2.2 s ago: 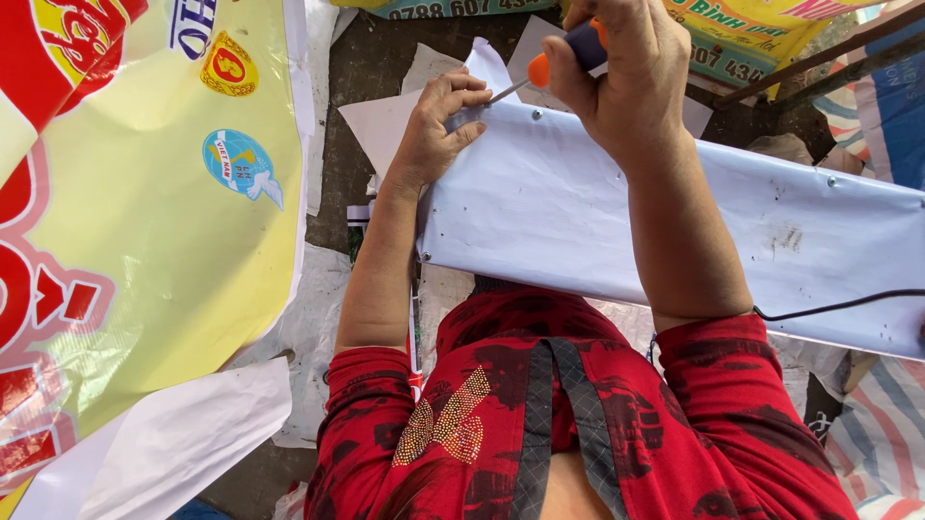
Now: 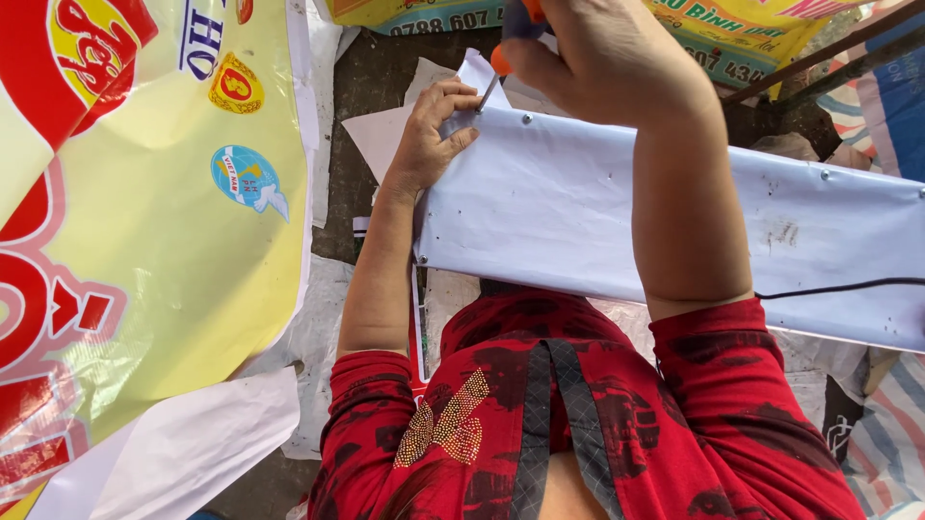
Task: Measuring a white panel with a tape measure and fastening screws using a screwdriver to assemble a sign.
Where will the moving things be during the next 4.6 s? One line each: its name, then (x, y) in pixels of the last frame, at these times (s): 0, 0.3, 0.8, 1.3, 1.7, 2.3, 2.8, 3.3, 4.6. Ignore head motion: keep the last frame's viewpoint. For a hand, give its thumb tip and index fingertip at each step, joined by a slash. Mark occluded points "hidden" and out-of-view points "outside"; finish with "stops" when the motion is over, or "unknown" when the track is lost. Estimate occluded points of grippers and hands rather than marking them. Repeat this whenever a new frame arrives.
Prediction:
orange and blue screwdriver: (504, 55) (502, 62) (611, 16) (845, 236) (862, 286) (725, 280) stops
orange and black tape measure: hidden hidden outside outside outside (805, 353) (752, 358) (722, 370) (654, 324)
left hand: (480, 132)/(483, 104) (482, 133)/(485, 104) (484, 136)/(495, 107) (507, 135)/(514, 104) (490, 165)/(481, 96) (688, 350)/(696, 320) (756, 419)/(750, 380) (697, 385)/(686, 384) (258, 247)/(258, 260)
right hand: (507, 41)/(514, 12) (493, 53)/(502, 20) (632, 1)/outside (787, 265)/(796, 248) (808, 319)/(833, 306) (793, 374)/(859, 333) (728, 374)/(801, 346) (711, 377)/(735, 391) (635, 331)/(620, 315)

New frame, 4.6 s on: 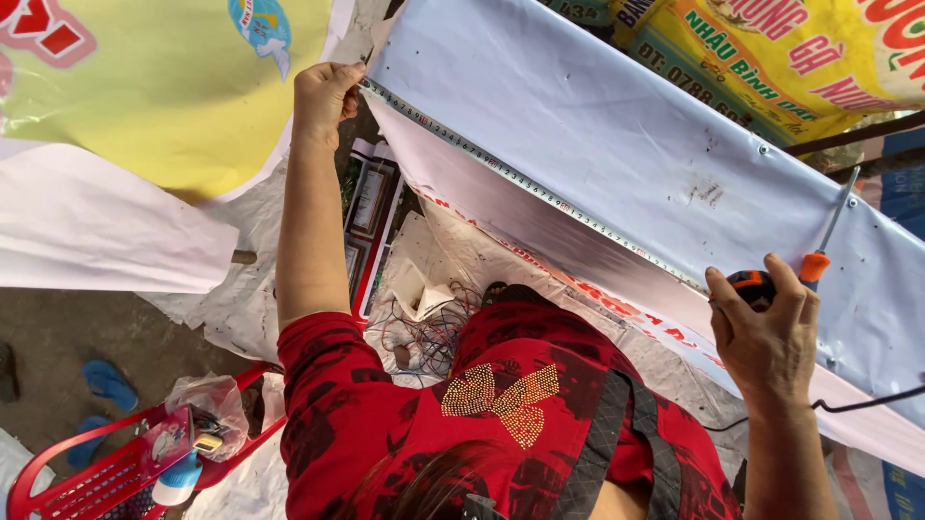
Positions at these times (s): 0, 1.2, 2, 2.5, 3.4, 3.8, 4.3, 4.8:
orange and black tape measure: (747, 290) (776, 332) (894, 440) (872, 437) (865, 430) (868, 432) (840, 411) (840, 386)
left hand: (359, 68)/(352, 82) (349, 37)/(334, 45) (351, 45)/(336, 50) (367, 39)/(352, 45) (355, 38)/(348, 47) (357, 38)/(350, 48) (567, 183)/(577, 162) (797, 397)/(831, 385)
right hand: (714, 296)/(712, 272) (745, 329)/(741, 318) (845, 417)/(844, 413) (833, 416)/(836, 406) (821, 413)/(824, 412) (824, 417)/(825, 415) (825, 410)/(832, 408) (826, 391)/(829, 386)

